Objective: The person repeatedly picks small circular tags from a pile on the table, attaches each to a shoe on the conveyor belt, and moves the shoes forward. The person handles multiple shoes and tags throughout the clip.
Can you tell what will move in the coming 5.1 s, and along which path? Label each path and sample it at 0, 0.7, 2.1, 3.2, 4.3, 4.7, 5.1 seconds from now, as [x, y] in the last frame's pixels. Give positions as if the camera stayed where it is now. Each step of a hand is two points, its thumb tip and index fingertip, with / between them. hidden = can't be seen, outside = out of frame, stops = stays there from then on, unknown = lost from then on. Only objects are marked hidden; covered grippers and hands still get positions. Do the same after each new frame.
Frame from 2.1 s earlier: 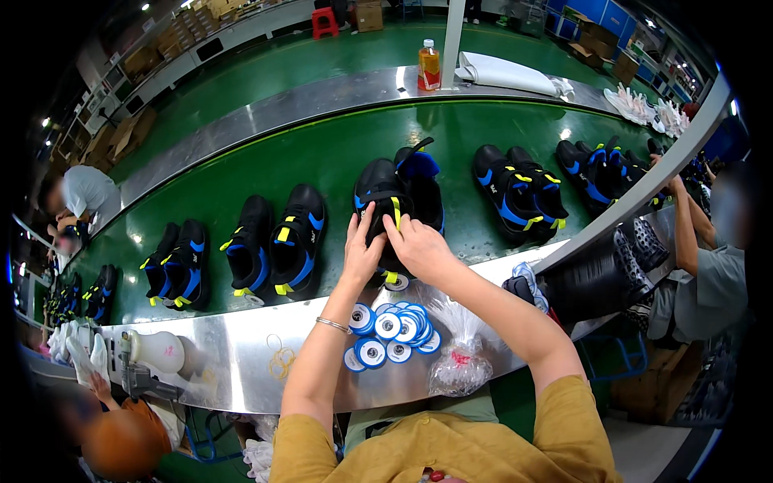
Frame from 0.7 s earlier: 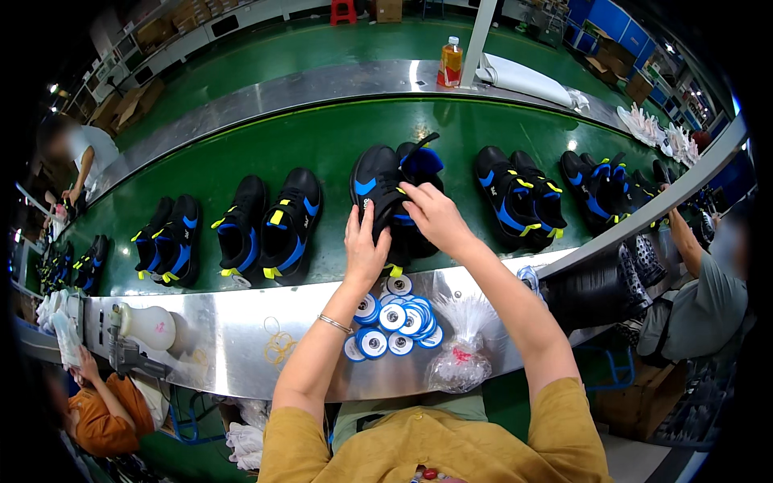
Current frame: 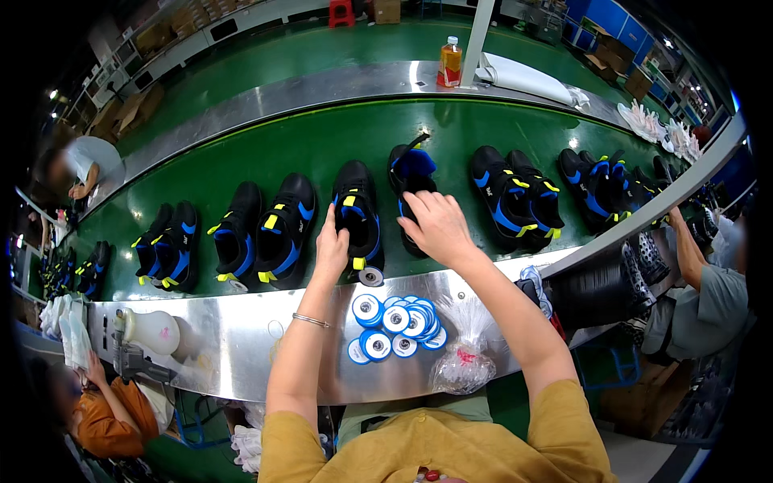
black and blue shoe: [358, 215] [321, 208] stops
black and blue shoe: [413, 197] [408, 211] [411, 210] [395, 206] [386, 217] [373, 215] [373, 215]
left hand: [342, 228]/[330, 201] [398, 211]/[377, 183] [390, 214]/[388, 192] [364, 235]/[371, 222] [369, 208]/[371, 195] [421, 261]/[418, 243] [510, 337]/[510, 317]
right hand: [403, 225]/[404, 201] [428, 198]/[423, 186] [407, 225]/[401, 209] [418, 225]/[414, 221] [476, 258]/[474, 257] [469, 296]/[475, 289] [492, 267]/[495, 269]

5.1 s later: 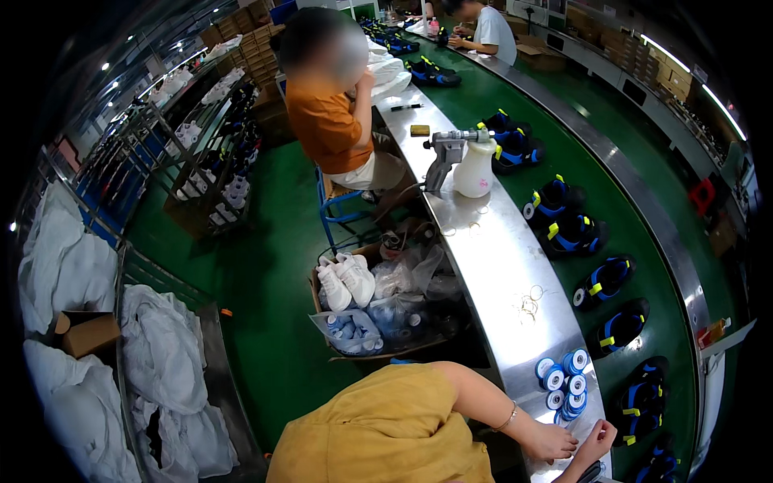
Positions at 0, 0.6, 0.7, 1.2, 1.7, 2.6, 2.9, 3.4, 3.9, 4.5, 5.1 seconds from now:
thin clear plastic loop fastener: hidden hidden hidden hidden hidden hidden hidden hidden [584, 428] [580, 430] [588, 406]
left hand: [549, 462]/[564, 455] [542, 477]/[560, 466] [542, 480]/[560, 469] outside/[555, 474] [579, 442]/[595, 425] [576, 425]/[589, 416] [565, 432]/[587, 414] [567, 406]/[583, 395] [561, 407]/[584, 393] [560, 410]/[586, 398] [578, 414]/[594, 399]
right hand: [600, 423]/[599, 426] [616, 442]/[618, 442] [621, 443]/[622, 443] [639, 450]/[635, 454] [640, 433]/[641, 434] [610, 424]/[610, 425] [603, 438]/[605, 439] [597, 447]/[596, 446] [582, 430]/[583, 431] [578, 432]/[577, 433] [590, 410]/[586, 414]

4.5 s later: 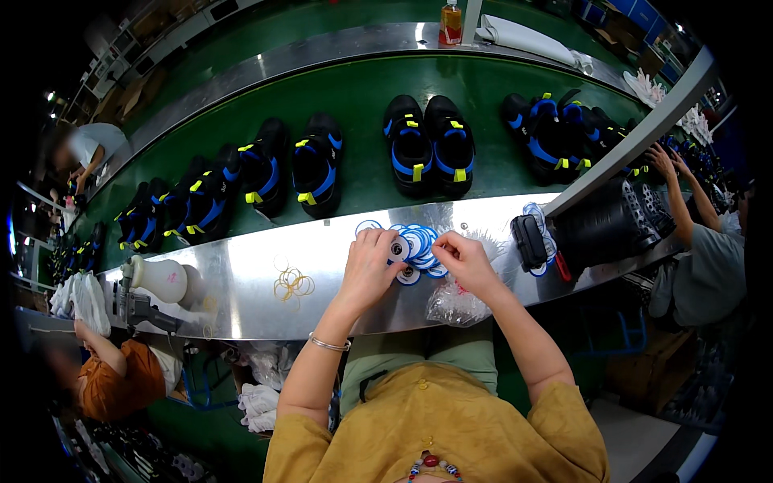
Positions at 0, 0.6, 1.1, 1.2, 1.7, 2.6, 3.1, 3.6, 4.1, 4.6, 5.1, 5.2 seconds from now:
round blue and white tag: [396, 248] [401, 244] [398, 232] [401, 232] [415, 235] [462, 169] [448, 156] [417, 174] [425, 163] [419, 170] [414, 176] [415, 174]
thin clear plastic loop fastener: [435, 246] [403, 238] [413, 229] [415, 228] [414, 222] [427, 179] [419, 170] [405, 166] [420, 157] [411, 163] stops
left hand: [400, 268]/[395, 235] [407, 253]/[398, 228] [396, 230]/[395, 231] [398, 231]/[397, 232] [400, 226]/[407, 227] [410, 179]/[411, 181] [407, 169]/[408, 174] [385, 164]/[385, 170] [412, 162]/[411, 166] [405, 160]/[404, 165] [401, 170]/[405, 157] [402, 172]/[406, 156]
right hand: [436, 249]/[438, 249] [408, 237]/[414, 240] [420, 231]/[424, 232] [421, 229]/[425, 231] [423, 227]/[427, 225] [445, 190]/[445, 187] [434, 179]/[434, 175] [432, 167]/[426, 154] [431, 154]/[426, 151] [416, 164]/[417, 164] stops

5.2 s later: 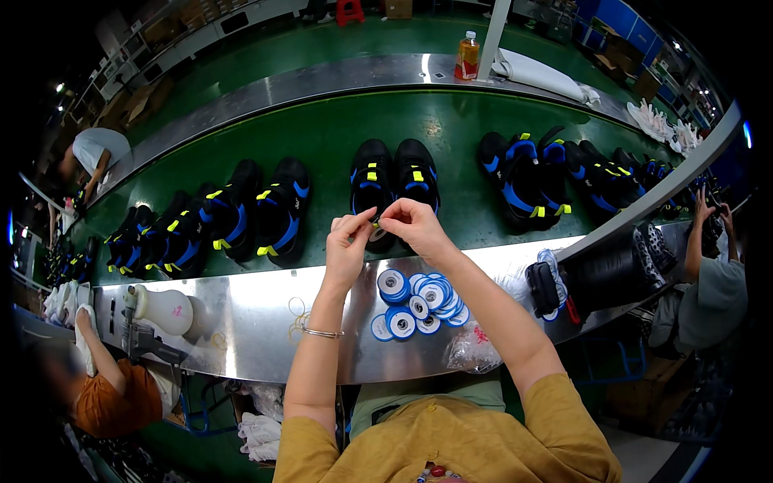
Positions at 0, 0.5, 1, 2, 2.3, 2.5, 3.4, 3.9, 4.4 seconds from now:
round blue and white tag: [377, 233] [373, 236] [371, 240] [367, 247] stops
thin clear plastic loop fastener: hidden hidden hidden hidden [499, 275] [495, 270] [544, 249] [504, 288] [492, 295]
left hand: [370, 228]/[375, 210] [372, 231]/[372, 204] [374, 228]/[370, 201] [492, 331]/[499, 313] [508, 344]/[514, 323] [509, 344]/[514, 323] [512, 334]/[519, 318] [506, 298]/[505, 301] [483, 300]/[486, 301]
right hand: [383, 221]/[384, 220] [379, 225]/[383, 224] [381, 225]/[384, 221] [489, 277]/[488, 277] [500, 271]/[497, 272] [498, 266]/[497, 267] [551, 243]/[546, 244] [513, 285]/[507, 287] [497, 289]/[495, 291]

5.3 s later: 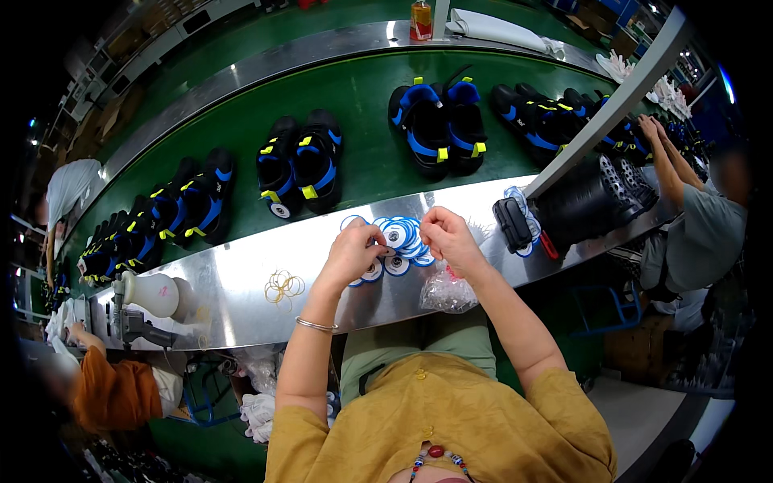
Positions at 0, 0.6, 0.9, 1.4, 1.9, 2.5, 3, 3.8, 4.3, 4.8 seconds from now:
round blue and white tag: [373, 242] [391, 238] [398, 232] [410, 229] [406, 233] [421, 237] [426, 229] [452, 163] [444, 167] [436, 171]
thin clear plastic loop fastener: [420, 229] [413, 227] [413, 223] [412, 229] [410, 228] [421, 230] [431, 219] [441, 160] [430, 160] [420, 158]
left hand: [382, 250]/[379, 244] [388, 234]/[385, 230] [394, 233]/[388, 237] [406, 240]/[401, 236] [406, 235]/[407, 235] [422, 237]/[422, 233] [424, 214]/[424, 218] [426, 166]/[419, 163] [421, 165]/[415, 164] [406, 157]/[405, 161]
right hand: [423, 226]/[423, 229] [416, 227]/[415, 229] [417, 226]/[420, 226] [417, 225]/[415, 229] [422, 231]/[420, 226] [430, 230]/[429, 225] [439, 225]/[440, 222] [455, 163]/[454, 162] [441, 162]/[439, 161] [437, 160]/[435, 156]

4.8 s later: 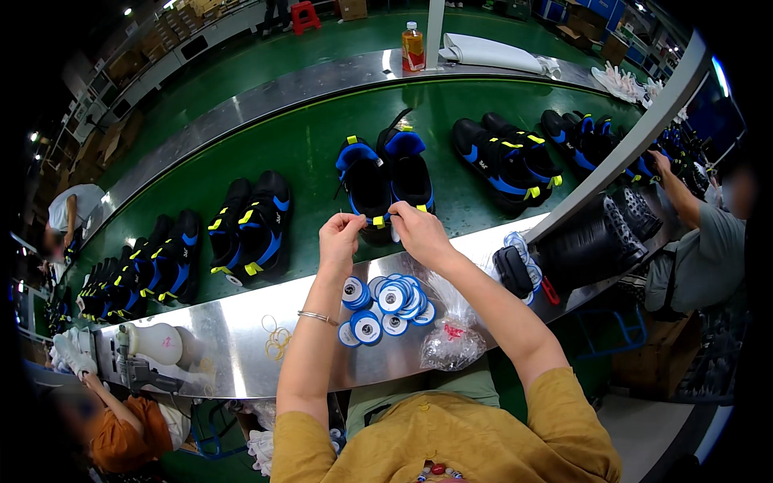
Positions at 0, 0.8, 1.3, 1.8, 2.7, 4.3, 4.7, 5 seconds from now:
black and blue shoe: [365, 186] [365, 186] [365, 186] [365, 186] [365, 186] [327, 211] [324, 213] [319, 212]
round blue and white tag: [395, 232] [381, 228] [378, 230] [374, 232] [373, 237] [353, 263] stops
left hand: [362, 217]/[361, 221] [377, 209]/[374, 213] [367, 206]/[364, 210] [361, 217]/[363, 210] [364, 222]/[361, 208] [319, 188]/[319, 154] [313, 185]/[318, 171] [308, 201]/[317, 184]
right hand: [395, 219]/[394, 214] [377, 197]/[377, 199] [379, 206]/[380, 208] [374, 210]/[376, 213] [369, 225]/[372, 226] [337, 204]/[335, 202] [321, 194]/[318, 187] [328, 190]/[334, 187]

